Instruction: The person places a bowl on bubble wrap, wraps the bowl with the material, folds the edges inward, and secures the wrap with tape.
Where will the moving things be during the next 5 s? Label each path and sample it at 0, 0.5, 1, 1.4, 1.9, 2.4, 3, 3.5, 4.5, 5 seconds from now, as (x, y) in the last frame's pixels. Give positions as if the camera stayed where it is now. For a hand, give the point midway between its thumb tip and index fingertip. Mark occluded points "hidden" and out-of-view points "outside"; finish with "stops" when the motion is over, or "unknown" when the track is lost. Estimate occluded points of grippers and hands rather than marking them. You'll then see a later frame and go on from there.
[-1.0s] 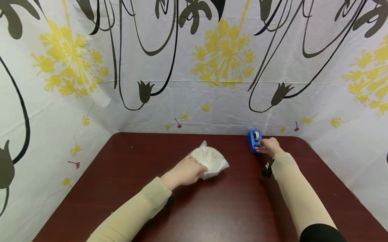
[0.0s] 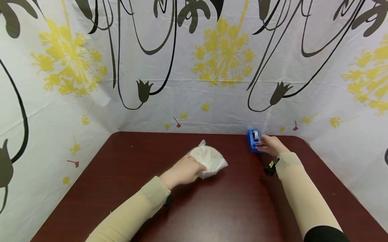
strip of clear tape: hidden hidden (259, 144) (260, 147) (258, 150) (259, 152) (260, 152) (260, 151) (208, 150) hidden
right hand: (264, 141) (265, 143) (265, 144) (265, 151) (262, 155) (262, 156) (263, 158) (264, 154) (212, 156) (211, 162)

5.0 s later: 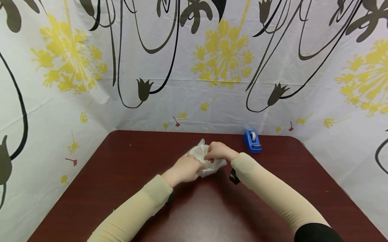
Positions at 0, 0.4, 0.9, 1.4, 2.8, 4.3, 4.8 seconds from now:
left hand: (206, 171) (208, 171) (209, 172) (209, 168) (207, 172) (212, 167) (214, 165)
right hand: (211, 160) (213, 161) (213, 161) (216, 159) (213, 165) (216, 167) (217, 164)

